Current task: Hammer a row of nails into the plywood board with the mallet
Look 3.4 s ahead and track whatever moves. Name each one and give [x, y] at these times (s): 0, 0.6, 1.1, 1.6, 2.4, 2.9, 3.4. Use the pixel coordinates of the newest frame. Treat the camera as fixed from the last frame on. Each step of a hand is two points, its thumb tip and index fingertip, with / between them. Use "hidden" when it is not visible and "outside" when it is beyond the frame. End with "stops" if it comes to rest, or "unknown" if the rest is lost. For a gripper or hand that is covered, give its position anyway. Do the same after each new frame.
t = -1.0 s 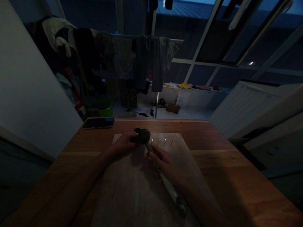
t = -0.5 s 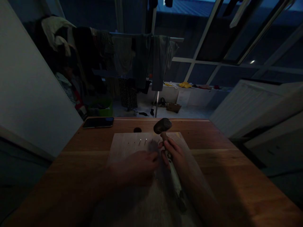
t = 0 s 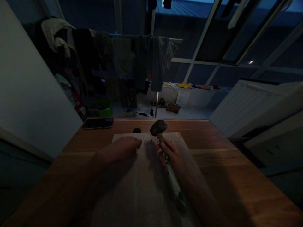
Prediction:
mallet with black head and white handle: [168, 163] [165, 163] [153, 169] [154, 168] [167, 158] [166, 159] [164, 161]
left hand: [133, 152]/[137, 152] [134, 143]/[136, 144] [134, 144]/[136, 143] [134, 145]/[136, 140] [147, 162]/[153, 165] unknown
right hand: [160, 143]/[157, 147] [157, 145]/[155, 147] [142, 146]/[138, 144] [144, 148]/[140, 147] [162, 137]/[158, 143] [160, 138]/[157, 145] [157, 140]/[153, 143]

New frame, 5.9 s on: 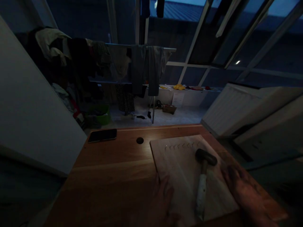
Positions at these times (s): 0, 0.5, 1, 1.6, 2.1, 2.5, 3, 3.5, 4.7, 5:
mallet with black head and white handle: [203, 176] [203, 176] [203, 176] [203, 176] [190, 192] [190, 195] stops
plywood board: [189, 173] [199, 173] [200, 172] [169, 186] [168, 186] [168, 186] [168, 186] [168, 186] [168, 184] [163, 186]
small steel nail: [174, 147] [174, 147] [174, 147] [174, 147] [174, 147] [174, 147] [174, 147] [159, 151] hidden hidden
left hand: [176, 220]/[174, 190] [186, 207]/[184, 184] [185, 199]/[182, 180] [135, 193]/[137, 186] [147, 157]/[146, 150] [146, 148]/[144, 145] [153, 151]/[155, 149] [158, 151]/[160, 151] [143, 199]/[147, 191] [139, 199]/[141, 188]

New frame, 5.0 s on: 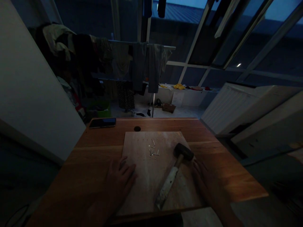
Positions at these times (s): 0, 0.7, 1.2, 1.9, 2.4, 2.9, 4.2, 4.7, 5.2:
mallet with black head and white handle: [174, 170] [174, 170] [174, 170] [184, 180] [193, 178] [193, 178] hidden [186, 162] [189, 162]
plywood board: [157, 166] [107, 164] [148, 166] stops
bunch of small steel nails: [153, 149] [153, 149] [153, 149] [162, 156] [169, 161] [163, 163] stops
small steel nail: hidden hidden hidden hidden hidden [165, 133] [169, 138] stops
right hand: [194, 170]/[190, 162] [144, 184]/[138, 172] [191, 180]/[186, 173] [177, 168]/[175, 169] [184, 166]/[183, 155] [183, 166]/[181, 157] unknown

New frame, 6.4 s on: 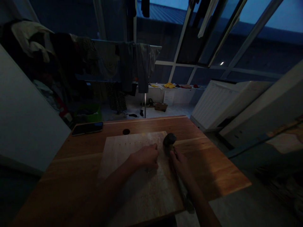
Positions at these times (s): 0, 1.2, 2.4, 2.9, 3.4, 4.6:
mallet with black head and white handle: [178, 169] [178, 170] [178, 170] [178, 170] [167, 161] hidden
left hand: [154, 167]/[153, 164] [151, 140]/[154, 142] [152, 140]/[156, 138] [153, 140]/[156, 137] [151, 141]/[155, 136] [152, 141]/[153, 133]
right hand: [170, 150]/[167, 148] [171, 150]/[168, 147] [171, 151]/[169, 147] [170, 150]/[167, 148] [158, 143]/[156, 139] unknown

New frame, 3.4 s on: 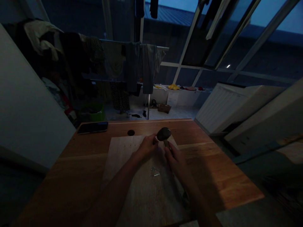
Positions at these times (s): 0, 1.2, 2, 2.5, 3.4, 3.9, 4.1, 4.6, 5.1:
mallet with black head and white handle: [174, 166] hidden [181, 183] [181, 183] [182, 183] [181, 183] [181, 182] [170, 170] [169, 173]
left hand: [157, 143]/[161, 138] [157, 143]/[158, 135] [151, 163]/[152, 163] [149, 146]/[151, 147] [150, 143]/[155, 141] [151, 145]/[154, 140] stops

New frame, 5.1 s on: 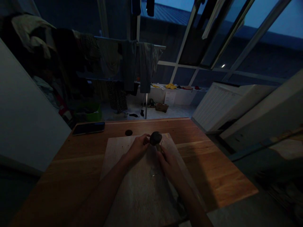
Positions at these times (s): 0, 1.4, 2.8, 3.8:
mallet with black head and white handle: [167, 172] [174, 182] [162, 170] [172, 180]
left hand: [150, 143]/[153, 138] [141, 145]/[142, 146] [143, 143]/[144, 145] [152, 160]/[153, 158]
right hand: [158, 151]/[154, 145] [166, 160]/[163, 155] [153, 148]/[149, 144] [162, 159]/[159, 154]

